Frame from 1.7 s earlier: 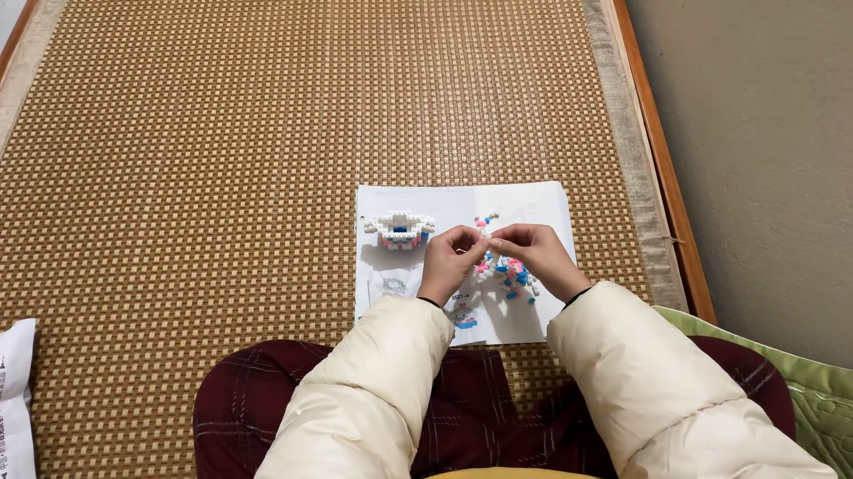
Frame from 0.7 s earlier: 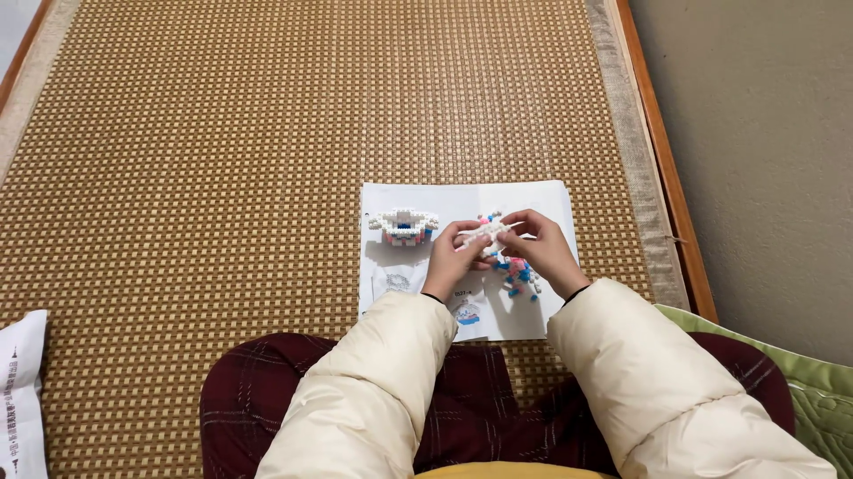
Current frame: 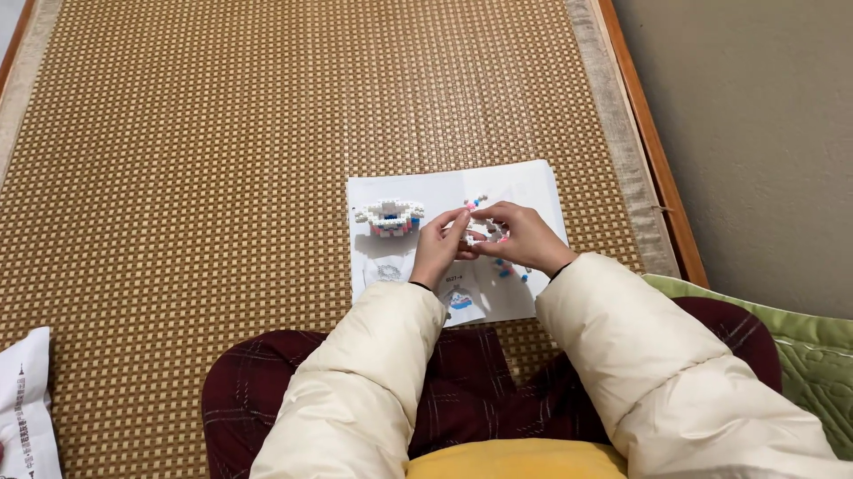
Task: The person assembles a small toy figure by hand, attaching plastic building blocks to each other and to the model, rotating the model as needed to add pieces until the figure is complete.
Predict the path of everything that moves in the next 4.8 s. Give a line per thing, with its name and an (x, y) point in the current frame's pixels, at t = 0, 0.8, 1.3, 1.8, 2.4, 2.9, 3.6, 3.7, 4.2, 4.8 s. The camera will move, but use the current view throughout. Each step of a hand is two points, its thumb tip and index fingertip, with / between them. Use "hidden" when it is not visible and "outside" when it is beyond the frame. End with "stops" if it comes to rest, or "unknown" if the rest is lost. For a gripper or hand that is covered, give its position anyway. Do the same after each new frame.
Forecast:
white, pink and blue block figure: (389, 217) (389, 217) (394, 217) (395, 218) (392, 210) (365, 208) (349, 196) (351, 197) (385, 216) (439, 230)
small white block section: (482, 230) (480, 229) (477, 225) (478, 221) (477, 217) (478, 201) (477, 202) (476, 203) (469, 212) (444, 228)
left hand: (469, 213)/(468, 212) (465, 211)/(463, 214) (417, 235)/(365, 188) (391, 246)/(380, 205) (406, 233)/(375, 200) (381, 222)/(357, 197) (362, 211)/(328, 181) (364, 213)/(331, 181) (390, 240)/(378, 189) (439, 257)/(435, 213)
right hand: (474, 248)/(476, 215) (475, 241)/(479, 212) (472, 236)/(475, 209) (471, 236)/(474, 206) (470, 228)/(475, 200) (479, 208)/(483, 193) (475, 211)/(477, 193) (475, 211)/(477, 193) (463, 225)/(465, 198) (442, 243)/(440, 217)

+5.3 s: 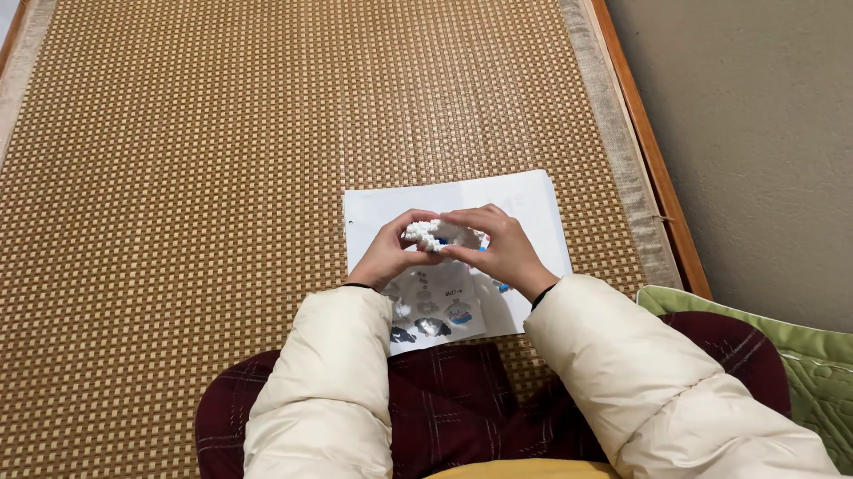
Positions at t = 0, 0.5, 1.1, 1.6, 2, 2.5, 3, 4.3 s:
white, pink and blue block figure: (437, 237) (436, 235) (438, 237) (439, 239) (440, 238) (441, 240) (450, 232) (454, 221)
left hand: (443, 264)/(437, 222) (444, 259)/(440, 218) (447, 253)/(440, 218) (448, 252)/(442, 222) (448, 252)/(441, 222) (451, 254)/(443, 224) (451, 246)/(445, 222) (467, 239)/(448, 195)
right hand: (442, 252)/(441, 217) (449, 244)/(449, 217) (462, 229)/(454, 217) (460, 231)/(454, 218) (455, 240)/(454, 219) (456, 250)/(453, 217) (461, 246)/(461, 209) (462, 236)/(467, 197)

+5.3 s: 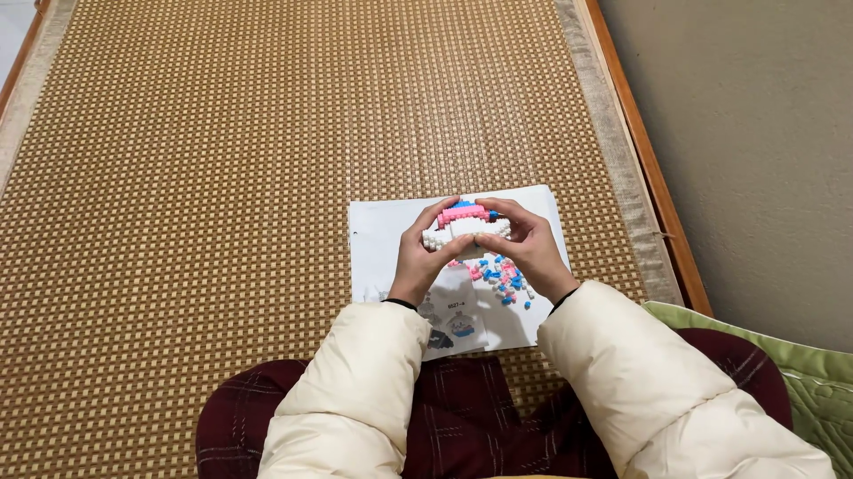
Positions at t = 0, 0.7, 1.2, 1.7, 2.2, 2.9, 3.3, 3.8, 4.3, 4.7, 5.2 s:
white, pink and blue block figure: (465, 226) (466, 225) (460, 233) (465, 237) (455, 227) (453, 232) (452, 239) (447, 237) (448, 238) (446, 237) (458, 241)
left hand: (475, 242)/(459, 198) (467, 239)/(455, 196) (467, 248)/(452, 199) (467, 246)/(469, 228) (468, 248)/(453, 199) (458, 252)/(451, 205) (431, 228)/(450, 210) (431, 229)/(445, 204) (431, 235)/(448, 221) (429, 231)/(441, 208) (429, 218)/(456, 212)
right hand: (474, 241)/(479, 200) (475, 243)/(479, 195) (477, 246)/(476, 204) (489, 210)/(489, 203) (468, 254)/(469, 208) (460, 257)/(465, 213) (460, 265)/(460, 217) (463, 264)/(464, 213) (461, 269)/(464, 210) (465, 263)/(464, 214) (453, 271)/(454, 222)

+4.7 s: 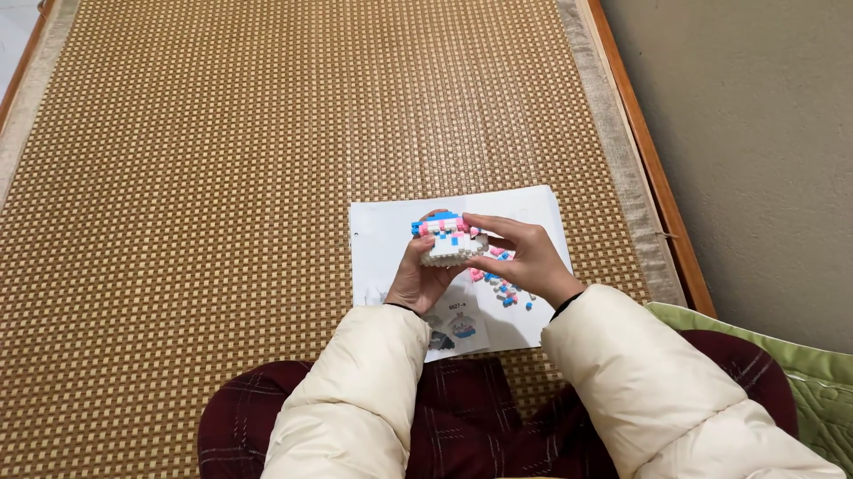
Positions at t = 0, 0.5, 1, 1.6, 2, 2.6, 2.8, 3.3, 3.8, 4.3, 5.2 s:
white, pink and blue block figure: (448, 238) (460, 242) (468, 238) (470, 252) (473, 252) (452, 239) (460, 241) (462, 236) (473, 239) (472, 237) (486, 251)
left hand: (430, 231)/(442, 209) (430, 219)/(457, 213) (445, 226)/(475, 225) (458, 232)/(464, 257) (462, 237)/(465, 259) (438, 224)/(425, 234) (441, 224)/(439, 222) (470, 257)/(448, 216) (469, 259)/(459, 212) (468, 256)/(459, 211) (473, 278)/(463, 259)
right hand: (466, 264)/(465, 215) (454, 272)/(456, 223) (473, 235)/(479, 216) (494, 225)/(486, 250) (494, 224)/(483, 246) (471, 259)/(476, 233) (474, 260)/(489, 254) (472, 252)/(480, 232) (470, 254)/(471, 208) (472, 250)/(472, 210) (481, 272)/(474, 236)

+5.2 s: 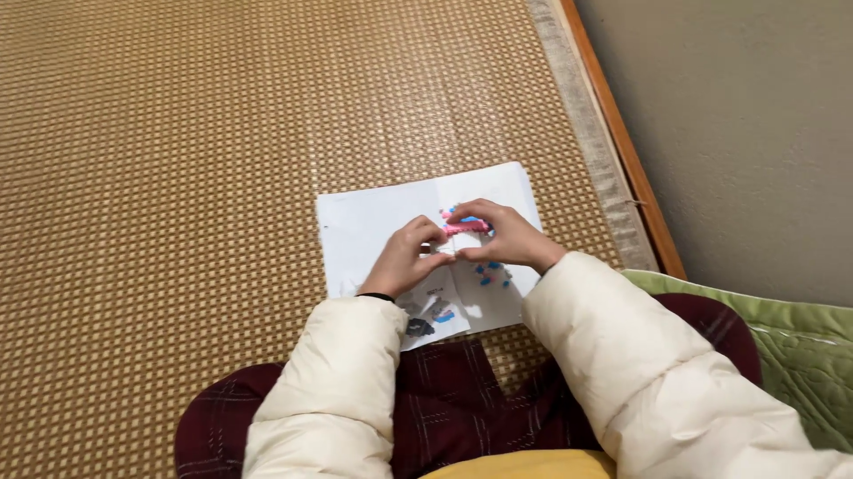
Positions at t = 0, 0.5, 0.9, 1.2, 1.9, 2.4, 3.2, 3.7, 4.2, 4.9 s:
white, pink and blue block figure: (464, 234) (458, 231) (457, 229) (452, 231) (444, 229) (455, 233) (464, 222) (459, 221) (454, 223) (428, 238)
left hand: (453, 262)/(442, 244) (446, 257)/(438, 240) (445, 254)/(434, 228) (442, 258)/(437, 232) (443, 250)/(437, 229) (452, 257)/(451, 235) (457, 250)/(443, 203) (452, 242)/(440, 202) (452, 229)/(442, 194) (373, 210)/(429, 202)
right hand: (460, 255)/(451, 220) (453, 253)/(444, 218) (459, 247)/(450, 218) (453, 250)/(449, 236) (448, 247)/(451, 236) (457, 247)/(462, 238) (464, 246)/(452, 197) (458, 241)/(449, 192) (450, 226)/(444, 192) (437, 264)/(432, 221)

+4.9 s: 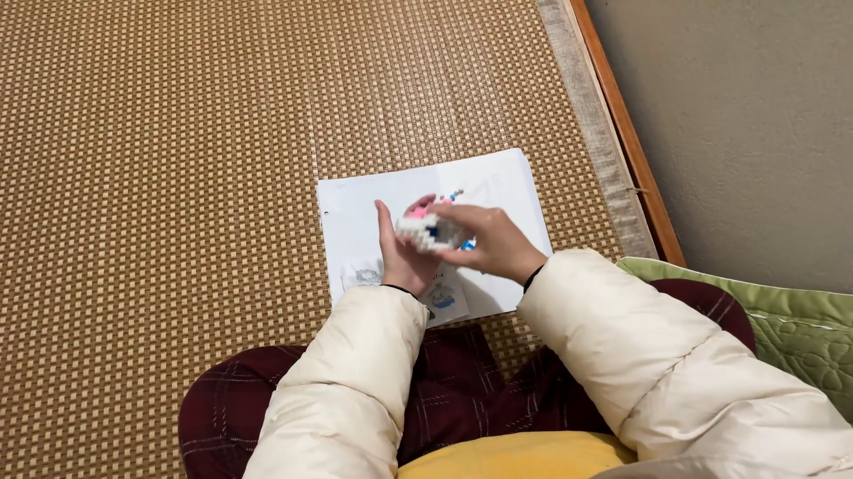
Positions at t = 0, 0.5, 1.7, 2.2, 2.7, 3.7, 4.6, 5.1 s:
white, pink and blue block figure: (429, 229) (423, 230) (428, 224) (428, 223) (425, 223) (426, 221) (456, 231) (459, 227)
left hand: (374, 201)/(429, 194) (405, 200)/(423, 207) (434, 220)/(421, 187) (436, 222)/(426, 182) (433, 221)/(422, 186) (430, 217)/(418, 183) (454, 215)/(429, 195) (451, 257)/(435, 244)
right hand: (438, 254)/(433, 212) (433, 255)/(426, 212) (442, 241)/(433, 214) (443, 237)/(438, 213) (439, 245)/(432, 209) (438, 237)/(440, 212) (458, 269)/(450, 207) (462, 263)/(463, 205)

